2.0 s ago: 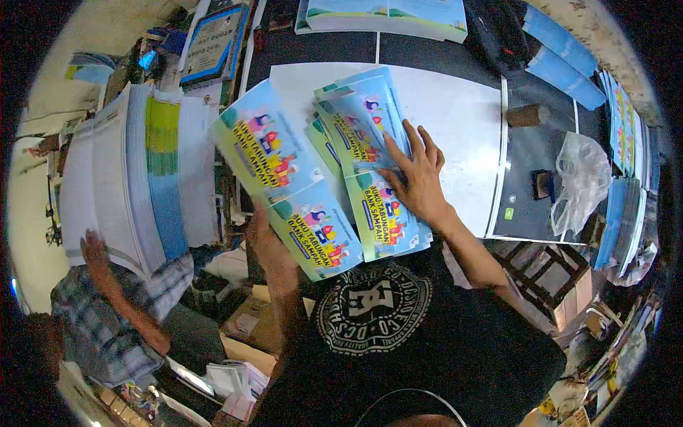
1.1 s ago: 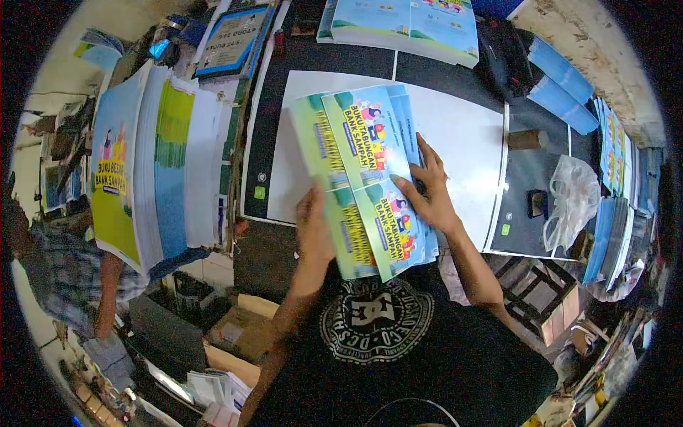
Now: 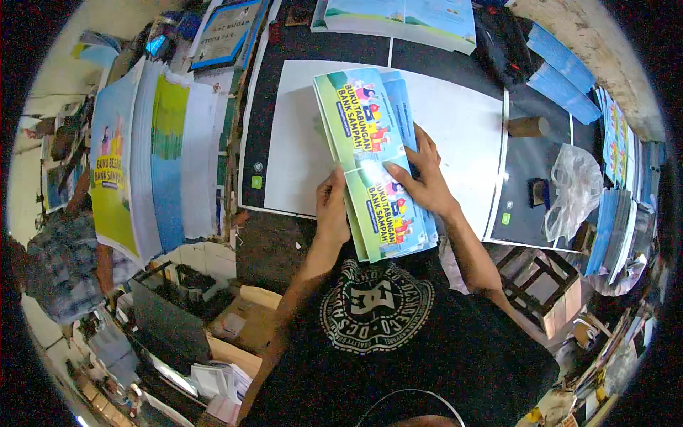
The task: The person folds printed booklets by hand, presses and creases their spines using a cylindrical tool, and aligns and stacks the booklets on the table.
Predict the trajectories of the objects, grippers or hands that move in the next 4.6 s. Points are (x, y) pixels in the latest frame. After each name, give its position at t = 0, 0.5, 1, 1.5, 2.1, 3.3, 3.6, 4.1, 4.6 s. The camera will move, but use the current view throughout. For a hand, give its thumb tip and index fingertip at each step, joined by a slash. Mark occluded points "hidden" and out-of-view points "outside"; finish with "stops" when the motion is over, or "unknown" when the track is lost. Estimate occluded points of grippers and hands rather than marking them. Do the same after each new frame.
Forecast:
stack of blue and green printed booklets: (376, 165) (382, 164) (376, 166) (374, 165) (366, 168) (302, 135) (329, 164) (366, 154) (353, 147)
left hand: (339, 168)/(360, 167) (257, 197)/(270, 183) (312, 173)/(322, 176) (342, 166)/(351, 168) (271, 187)/(285, 178) (352, 202)/(304, 164) (396, 263)/(373, 181) (359, 178)/(354, 131) (360, 171)/(356, 140)
right hand: (389, 171)/(391, 148) (390, 171)/(396, 143) (395, 171)/(395, 143) (393, 167)/(393, 144) (393, 166)/(412, 120) (351, 166)/(335, 106) (385, 174)/(366, 121) (387, 184)/(373, 136) (431, 181)/(428, 139)

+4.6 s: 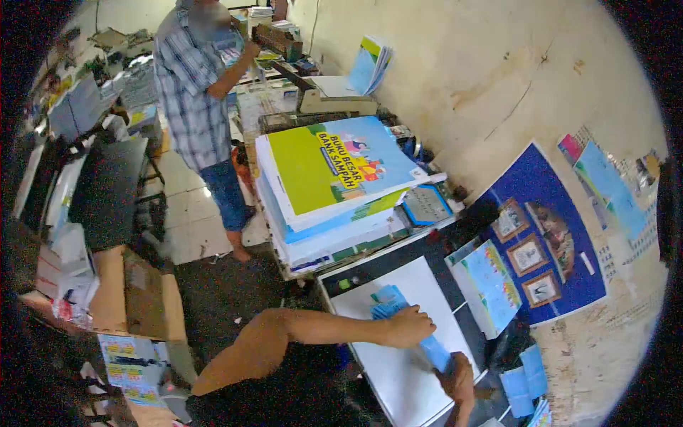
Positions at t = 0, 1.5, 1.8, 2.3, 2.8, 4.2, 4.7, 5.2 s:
stack of blue and green printed booklets: (418, 331) (421, 338) (421, 348) (412, 345) (412, 345) (407, 343) (399, 349) (406, 346)
left hand: (409, 343)/(426, 330) (407, 340)/(419, 324) (409, 356)/(425, 336) (372, 332)/(387, 290) (371, 336)/(377, 295) (376, 329)/(379, 306) (361, 328)/(368, 306) (370, 326)/(375, 304)
right hand: (431, 377)/(450, 357) (427, 392)/(470, 363) (434, 386)/(457, 371) (428, 387)/(456, 368) (424, 386)/(460, 371) (421, 379)/(440, 370) (420, 380)/(440, 372) (422, 371)/(440, 363)

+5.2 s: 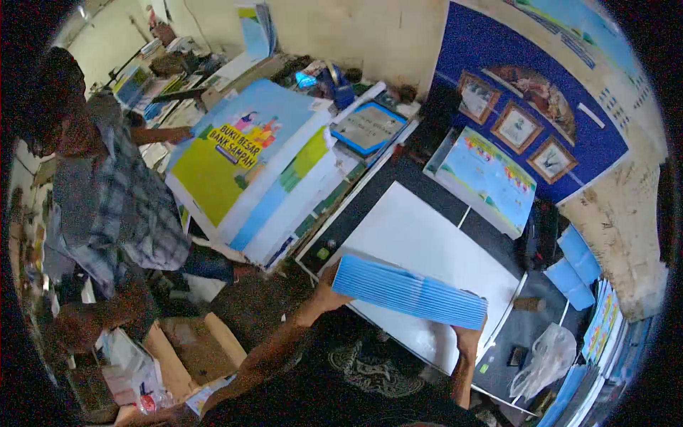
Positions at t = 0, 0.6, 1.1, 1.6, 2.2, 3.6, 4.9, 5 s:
stack of blue and green printed booklets: (412, 292) (407, 291) (405, 282) (395, 287) (406, 286) (410, 296) stops
left hand: (364, 288)/(357, 263) (357, 290)/(354, 271) (360, 284)/(355, 261) (341, 316)/(342, 260) (380, 295)/(394, 263) (398, 296)/(402, 287) stops
right hand: (442, 313)/(461, 295) (446, 313)/(464, 300) (446, 300)/(452, 290) (441, 297)/(446, 290) (444, 326)/(472, 283) (419, 303)/(421, 291) (430, 314)/(440, 312) (434, 316)/(444, 314)

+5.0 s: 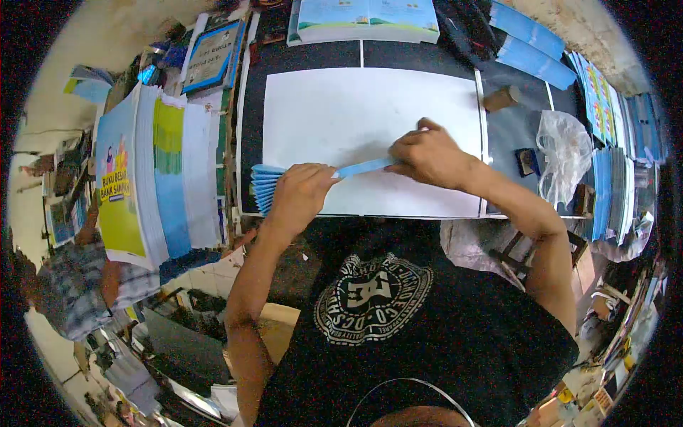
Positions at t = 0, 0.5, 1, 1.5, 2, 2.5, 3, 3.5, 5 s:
stack of blue and green printed booklets: (348, 171) (343, 170) (350, 165) (347, 170) (329, 178) (315, 181) (330, 179) (340, 179) (339, 174)
left hand: (331, 178)/(331, 171) (328, 180)/(328, 172) (328, 177)/(329, 167) (339, 180)/(339, 169) (317, 192)/(314, 180) (283, 200)/(280, 195) (273, 202)/(274, 194) (277, 207)/(272, 191) (291, 204)/(283, 196)
right hand: (388, 172)/(400, 162) (411, 168)/(411, 155) (420, 163)/(418, 142) (427, 157)/(427, 147) (393, 168)/(405, 160) (396, 167)/(406, 160) (426, 165)/(425, 155) (427, 167)/(418, 144) (434, 61)/(431, 48)

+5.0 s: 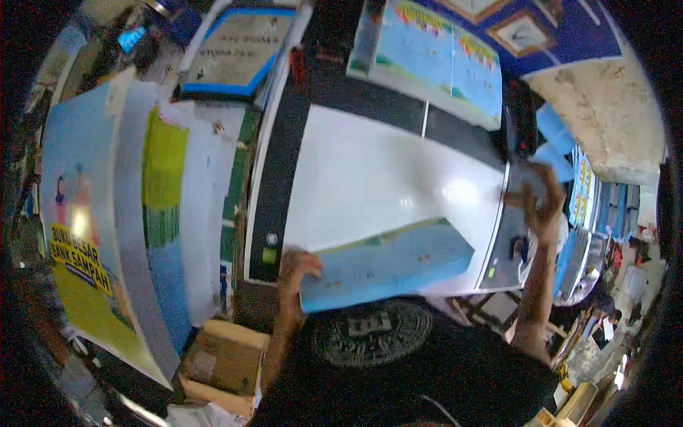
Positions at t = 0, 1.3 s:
left hand: (326, 288)/(315, 276) (323, 265)/(311, 259)
right hand: (519, 193)/(518, 174) (370, 292)/(361, 259)

